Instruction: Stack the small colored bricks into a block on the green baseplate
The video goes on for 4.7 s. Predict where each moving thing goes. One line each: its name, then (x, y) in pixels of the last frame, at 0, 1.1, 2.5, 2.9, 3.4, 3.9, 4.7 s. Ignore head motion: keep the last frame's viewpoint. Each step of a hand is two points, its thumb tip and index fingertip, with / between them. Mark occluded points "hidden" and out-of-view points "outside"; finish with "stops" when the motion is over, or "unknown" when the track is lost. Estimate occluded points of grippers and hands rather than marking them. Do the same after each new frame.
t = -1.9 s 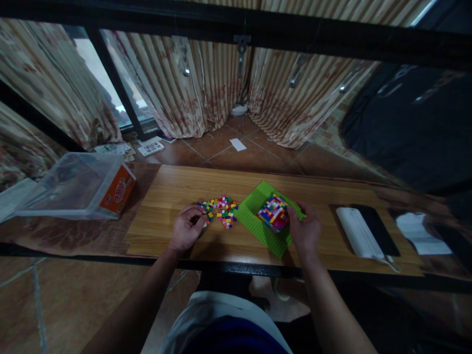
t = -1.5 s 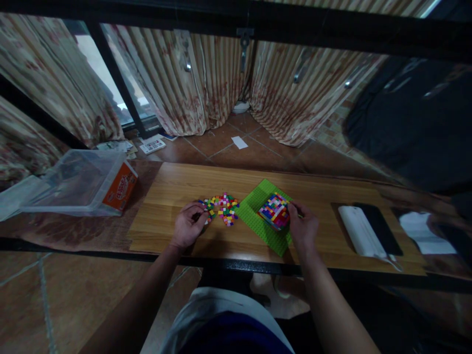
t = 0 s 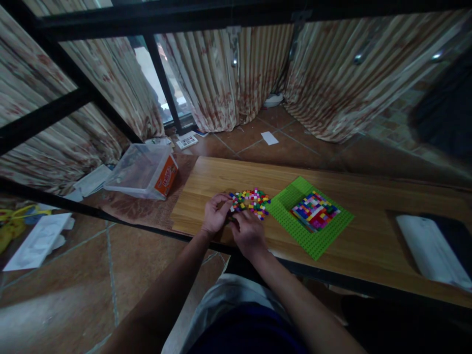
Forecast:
small white brick: (232, 208) (233, 209) (234, 210) (234, 210) (235, 210) (235, 210) (219, 199)
left hand: (231, 201)/(232, 205) (233, 201)/(233, 205) (234, 202)/(233, 205) (235, 202)/(233, 205) (235, 202)/(234, 206) (235, 203)/(234, 206) (217, 194)/(220, 197)
right hand: (233, 222)/(231, 221) (249, 221)/(241, 214) (334, 216)/(332, 213) (326, 213)/(327, 211) (326, 212)/(333, 210) unknown

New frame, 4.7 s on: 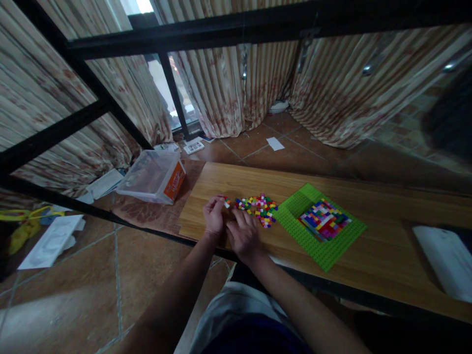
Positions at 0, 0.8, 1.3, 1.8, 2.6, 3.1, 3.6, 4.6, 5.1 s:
small white brick: (226, 205) (229, 205) (236, 206) (268, 229) (275, 257) (275, 258) (269, 260) (259, 225) (291, 241)
left hand: (224, 199)/(227, 203) (226, 198)/(228, 203) (235, 200)/(235, 203) (272, 222)/(267, 226) (281, 247)/(274, 255) (281, 252)/(277, 255) (273, 256)/(270, 258) (264, 225)/(257, 224) (290, 246)/(294, 239)
right hand: (228, 228)/(224, 223) (260, 204)/(264, 192) (263, 209)/(258, 200) (269, 228)/(267, 232) (280, 251)/(279, 257) (286, 253)/(281, 253) (276, 248)/(275, 255) (279, 223)/(269, 215) (292, 246)/(288, 240)

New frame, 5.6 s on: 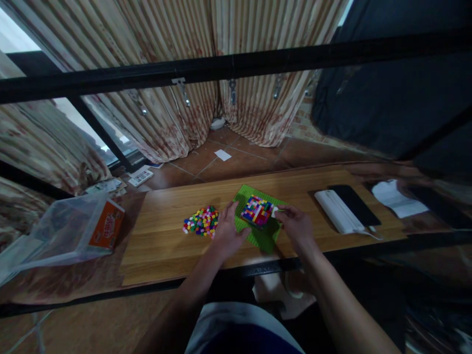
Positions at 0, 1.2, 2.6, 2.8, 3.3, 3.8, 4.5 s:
left hand: (247, 229)/(239, 204) (256, 229)/(249, 209) (218, 248)/(225, 243) (208, 246)/(214, 241) (187, 240)/(190, 233) stops
right hand: (274, 211)/(277, 209) (269, 209)/(273, 206) (259, 230)/(259, 229) (252, 227)/(252, 226) (216, 225)/(214, 225) stops

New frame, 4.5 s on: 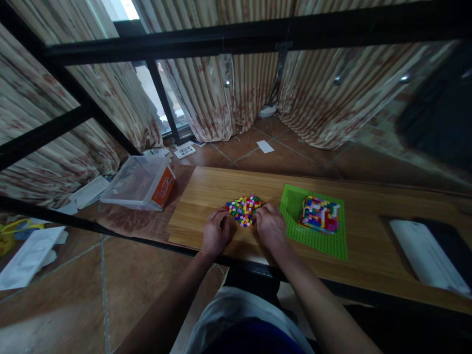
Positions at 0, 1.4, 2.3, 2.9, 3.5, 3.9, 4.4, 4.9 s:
small red brick: hidden (261, 231) (261, 231) (261, 231) (261, 231) (261, 232) (313, 234) (339, 215)
right hand: (258, 213)/(254, 216) (336, 206)/(335, 211) (338, 199)/(330, 201) (353, 205)/(340, 205) (288, 238)/(283, 233) (264, 236)/(259, 235) (316, 235)/(311, 231) (344, 215)/(336, 212)

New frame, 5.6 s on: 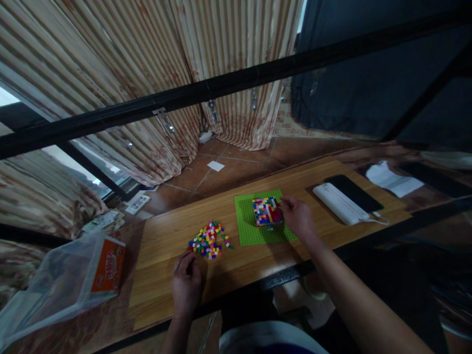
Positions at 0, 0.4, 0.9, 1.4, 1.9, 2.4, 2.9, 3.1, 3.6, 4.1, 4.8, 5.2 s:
small green brick: (232, 247) (232, 247) (232, 247) (232, 247) (232, 247) (232, 247) (232, 247) (232, 251) (259, 255) (288, 208) (277, 207) (278, 204)
left hand: (195, 261)/(197, 255) (194, 261)/(197, 255) (195, 261)/(197, 256) (195, 261)/(198, 256) (195, 263)/(196, 255) (200, 265)/(200, 278) (195, 269)/(197, 263) (196, 268)/(198, 261) stops
right hand: (283, 202)/(278, 200) (278, 200)/(275, 202) (277, 200)/(275, 204) (279, 200)/(277, 202) (235, 270)/(230, 247) (231, 276)/(230, 249) (239, 254)/(237, 245) (234, 251)/(233, 249) (262, 260)/(260, 255) (288, 208)/(285, 205) (277, 207)/(277, 208) (279, 206)/(278, 203)

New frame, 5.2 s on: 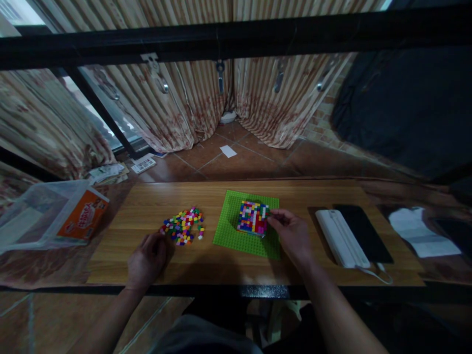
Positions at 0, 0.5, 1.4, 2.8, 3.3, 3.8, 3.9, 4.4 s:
left hand: (163, 241)/(165, 239) (163, 240)/(165, 239) (163, 240)/(165, 239) (163, 242)/(166, 240) (162, 243)/(166, 241) (188, 233)/(190, 229) (188, 231)/(191, 230) (219, 222)/(223, 223)
right hand: (268, 217)/(269, 213) (266, 210)/(266, 211) (243, 229)/(271, 206) (242, 224)/(269, 203) (244, 230)/(271, 205) (243, 231)/(271, 205) (244, 231)/(270, 205) (264, 218)/(278, 202)

